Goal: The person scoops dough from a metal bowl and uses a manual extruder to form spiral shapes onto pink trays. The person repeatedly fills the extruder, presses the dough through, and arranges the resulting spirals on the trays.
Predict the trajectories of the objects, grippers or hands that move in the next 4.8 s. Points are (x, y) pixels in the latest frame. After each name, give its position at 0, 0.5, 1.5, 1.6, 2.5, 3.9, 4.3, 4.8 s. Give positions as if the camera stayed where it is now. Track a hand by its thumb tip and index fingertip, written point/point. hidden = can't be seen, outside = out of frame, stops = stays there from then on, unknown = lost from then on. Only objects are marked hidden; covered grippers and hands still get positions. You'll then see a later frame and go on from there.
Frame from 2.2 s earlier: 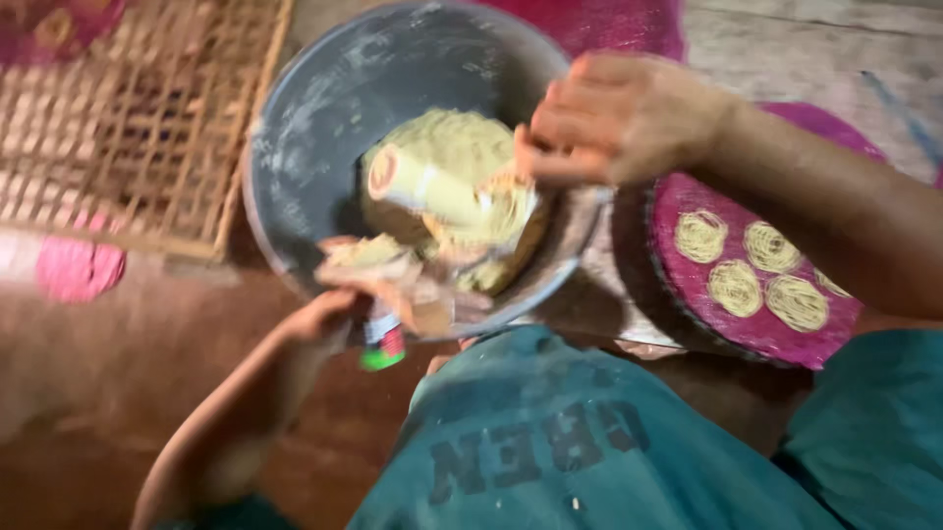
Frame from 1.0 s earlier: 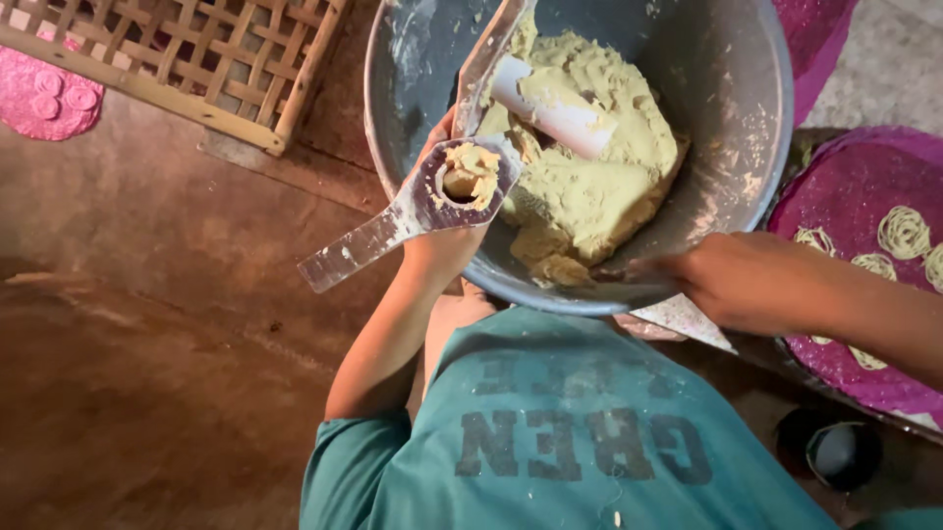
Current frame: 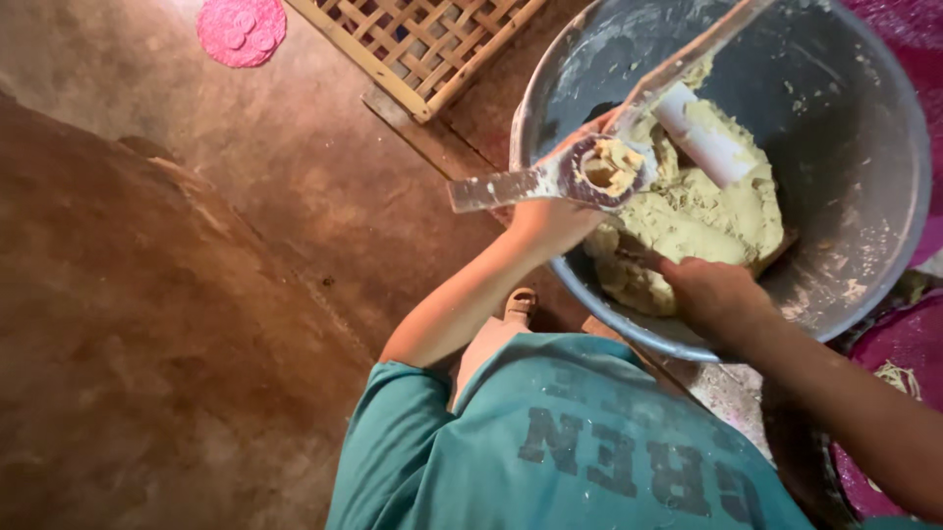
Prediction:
metal hand-press dough extruder: (604, 168) (639, 205) (581, 140) (584, 148) (611, 173) (616, 170) (601, 149) (606, 164)
metal dough knife: (644, 259) (713, 224) (674, 277) (709, 268) (700, 223) (733, 180) (696, 174) (713, 175)
left hand: (631, 191)/(621, 112) (632, 194)/(668, 133) (601, 150)/(608, 83) (588, 174)/(602, 97) (619, 217)/(643, 164) (609, 204)/(634, 112) (618, 177)/(619, 115) (590, 160)/(618, 97)
right hand: (678, 292)/(654, 264) (797, 260)/(759, 233) (692, 301)/(665, 277) (760, 290)/(722, 268) (783, 239)/(768, 217) (857, 238)/(846, 209) (754, 209)/(734, 185) (822, 236)/(815, 212)

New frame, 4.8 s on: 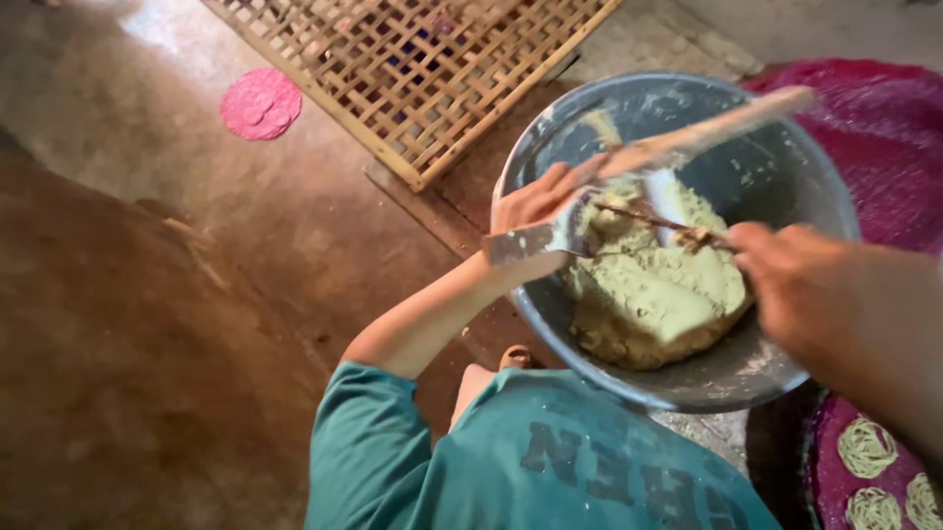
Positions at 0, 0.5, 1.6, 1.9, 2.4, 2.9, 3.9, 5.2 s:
metal hand-press dough extruder: (582, 213) (577, 196) (583, 194) (603, 166) (606, 146) (420, 164) (810, 341) outside
metal dough knife: (670, 225) (693, 237) (706, 247) (628, 245) (644, 261) (616, 258) stops
round pink-lined tray: (884, 464) (884, 464) (884, 464) (884, 464) (884, 464) (884, 464) (884, 464) (868, 451)
left hand: (568, 210)/(592, 158) (585, 217)/(593, 158) (593, 211)/(610, 154) (608, 174)/(626, 123) (590, 153)/(607, 70) (459, 206)/(435, 177) (716, 385)/(756, 366) (817, 323)/(810, 307)
right hand: (760, 279)/(755, 260) (748, 291)/(738, 262) (742, 273)/(741, 255) (642, 281)/(648, 233) (652, 279)/(657, 240) (541, 126)/(554, 93) outside outside

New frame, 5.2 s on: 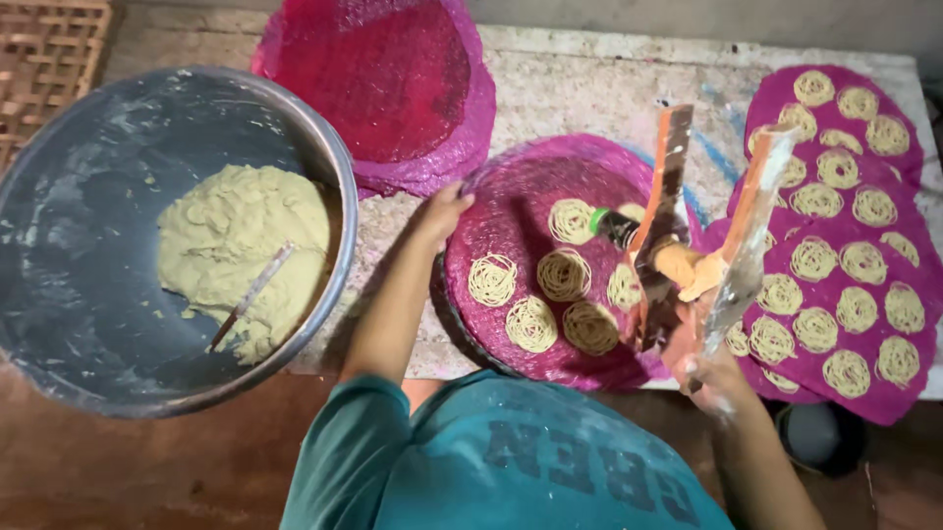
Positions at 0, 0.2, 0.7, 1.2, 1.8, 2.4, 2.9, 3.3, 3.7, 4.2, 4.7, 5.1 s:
metal hand-press dough extruder: (690, 265) (675, 249) (516, 266) (510, 209) (497, 202) (508, 206) (543, 201) (570, 167) (499, 167) (478, 154) (478, 150) (486, 153)
round pink-lined tray: (567, 265) (563, 243) (525, 217) stops
left hand: (468, 202)/(465, 190) (442, 233)/(430, 213) (388, 186)/(457, 139) (410, 123)/(434, 122) (387, 120)/(414, 121) (410, 114)/(426, 121) (464, 196)/(480, 201) (453, 197)/(458, 169) (383, 83)/(418, 87) (377, 96)/(399, 98) (382, 86)/(402, 91) (393, 91)/(410, 92)
right hand: (685, 358)/(666, 290) (675, 336)/(671, 281) (607, 285)/(547, 310) (586, 241)/(570, 286) (572, 234)/(566, 288) (581, 237)/(575, 282) (600, 232)/(581, 278) (614, 200)/(583, 238) (558, 185)/(551, 240) (527, 171)/(538, 214) (527, 160)/(546, 211) (543, 170)/(554, 213)

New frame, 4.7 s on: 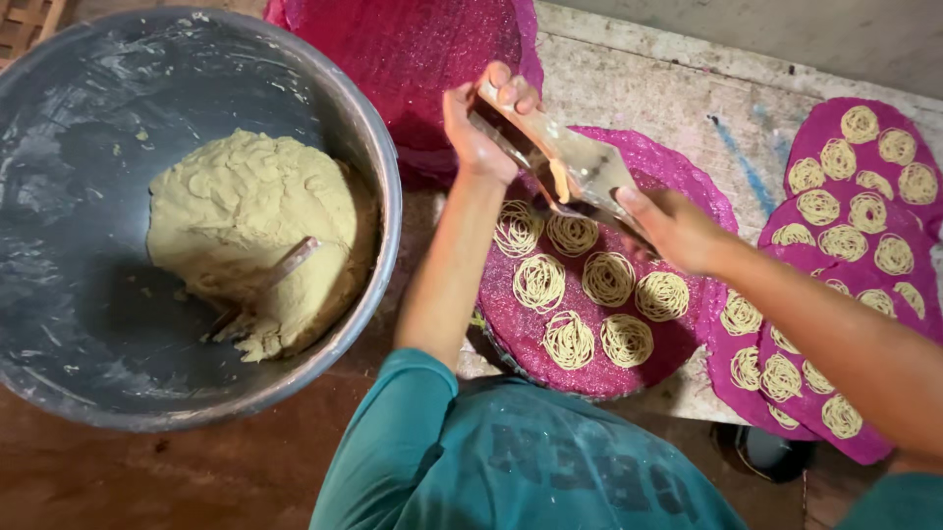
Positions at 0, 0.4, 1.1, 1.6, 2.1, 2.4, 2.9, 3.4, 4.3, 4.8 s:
metal hand-press dough extruder: (572, 169) (578, 173) (622, 146) (718, 119) (688, 135) (698, 144) stops
round pink-lined tray: (604, 265) (604, 265) (604, 265) (604, 265) (632, 284) (627, 281) (688, 310) (705, 316) (700, 353) (700, 353)
round red mesh sheet: (413, 66) (413, 66) (413, 66) (413, 66) (413, 66) (413, 66) (413, 66) (413, 66) (434, 27) (599, 234)
left hand: (471, 80)/(495, 91) (484, 89)/(506, 94) (508, 153)/(509, 150) (469, 267)/(469, 249) (484, 275)/(468, 265) (489, 270)/(474, 268) (475, 264)/(462, 261) (464, 259)/(452, 252) (441, 297)/(427, 281) (421, 238)/(429, 230)
right hand: (625, 188)/(628, 241) (634, 196)/(632, 241) (658, 188)/(642, 221) (718, 149)/(760, 152) (701, 168)/(725, 166) (679, 216)/(689, 207) (693, 231)/(699, 228) (693, 233)/(700, 229) (465, 106)/(470, 108) (657, 308)/(633, 294)

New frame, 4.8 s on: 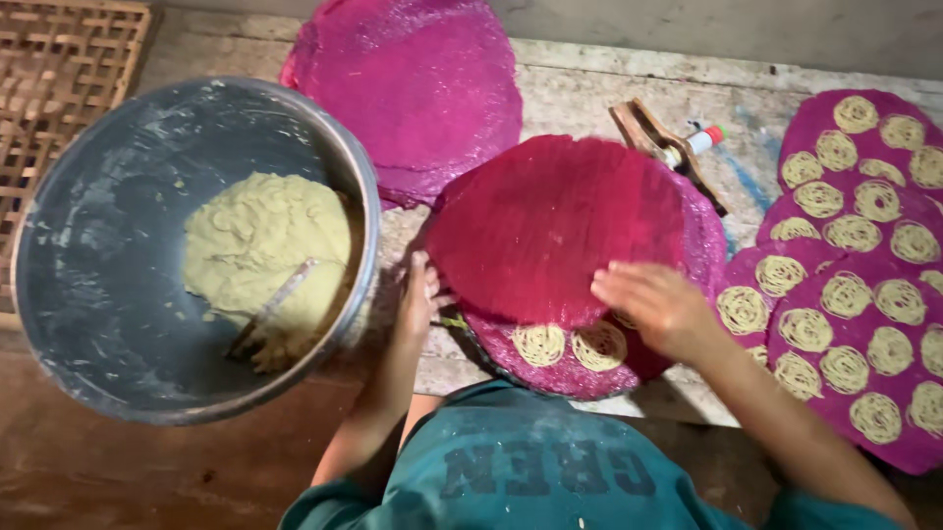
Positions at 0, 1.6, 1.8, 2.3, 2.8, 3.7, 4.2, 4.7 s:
metal hand-press dough extruder: (672, 153) (822, 252) (826, 322) (857, 348) (841, 314) (649, 260) (497, 259) (500, 244)
round red mesh sheet: (553, 228) (409, 63) (341, 66) (365, 111) stops
round pink plastic sheet: (413, 91) (413, 91) (413, 91) (443, 114) (493, 175) (555, 250) stops
left hand: (414, 256)/(426, 250) (288, 31)/outside (387, 62)/(359, 30) (412, 92)/(415, 97) unknown
right hand: (622, 298)/(595, 284) (785, 301)/(790, 292) (788, 361)/(781, 356) (811, 397)/(800, 382) (803, 370)/(797, 337) (679, 334)/(667, 316) (559, 268)/(576, 307) (554, 258)/(574, 287)

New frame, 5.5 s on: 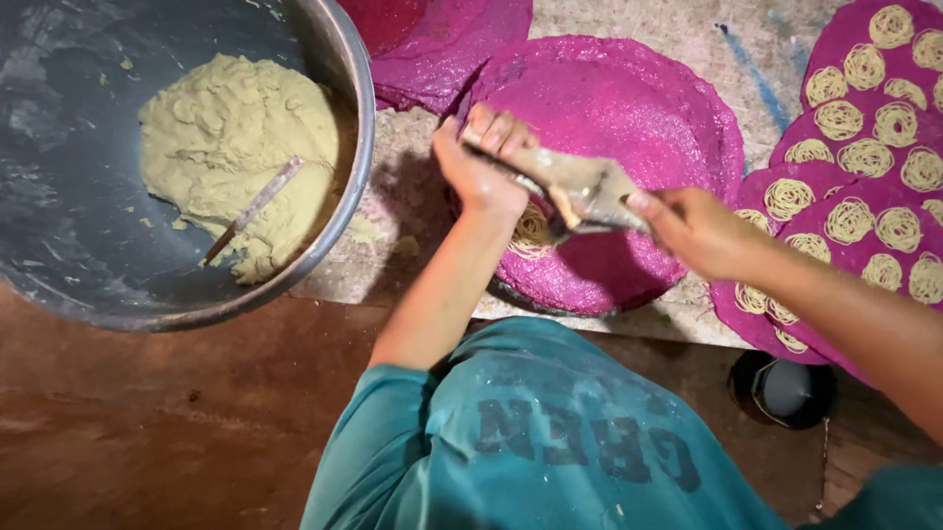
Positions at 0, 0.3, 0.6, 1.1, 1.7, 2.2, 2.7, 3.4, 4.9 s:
metal hand-press dough extruder: (575, 188) (579, 164) (578, 160) (553, 157) (281, 497) (89, 312) outside outside outside
metal dough knife: (252, 209) (252, 209) (252, 209) (252, 209) (252, 209) (245, 251) (239, 289) (275, 290) (271, 248)
left hand: (449, 106)/(478, 131) (455, 90)/(504, 97) (496, 143)/(530, 172) (479, 231)/(469, 170) outside/(246, 467) (56, 361)/(123, 327) outside (28, 263)/outside (30, 267)/outside
right hand: (632, 197)/(649, 239) (636, 181)/(632, 198) (627, 185)/(626, 194) (595, 224)/(587, 180) (379, 463)/(381, 431) (179, 198)/(158, 181) (281, 277)/(258, 262) (294, 301)/(296, 276) (280, 259)/(285, 254)

